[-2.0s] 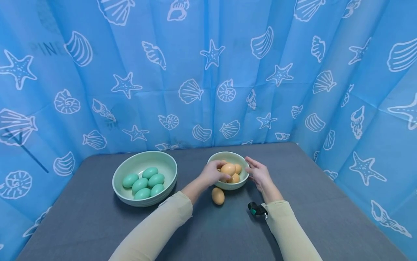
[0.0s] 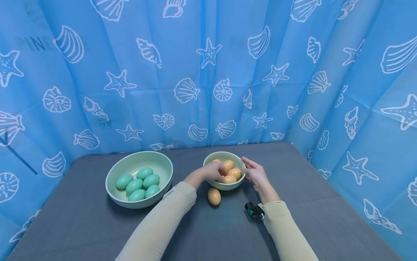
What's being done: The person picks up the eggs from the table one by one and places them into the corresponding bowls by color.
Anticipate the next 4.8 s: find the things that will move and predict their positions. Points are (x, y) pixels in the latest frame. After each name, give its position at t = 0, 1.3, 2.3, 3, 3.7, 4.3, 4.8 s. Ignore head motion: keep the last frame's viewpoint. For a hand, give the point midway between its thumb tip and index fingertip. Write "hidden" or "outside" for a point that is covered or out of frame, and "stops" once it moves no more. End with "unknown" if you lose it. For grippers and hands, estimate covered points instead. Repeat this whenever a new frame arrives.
left hand: (231, 179) (215, 185) (216, 195) stops

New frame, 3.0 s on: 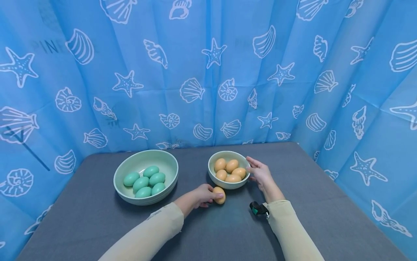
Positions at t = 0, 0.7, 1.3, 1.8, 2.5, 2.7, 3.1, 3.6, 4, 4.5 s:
brown egg: (219, 195) (219, 196) (217, 196) (215, 196) (212, 195) (212, 193) (216, 189) (219, 183) (222, 177) (226, 171)
left hand: (224, 194) (223, 197) (222, 196) (221, 196) (217, 195) (217, 193) (221, 188) (225, 182) (226, 175) (230, 169)

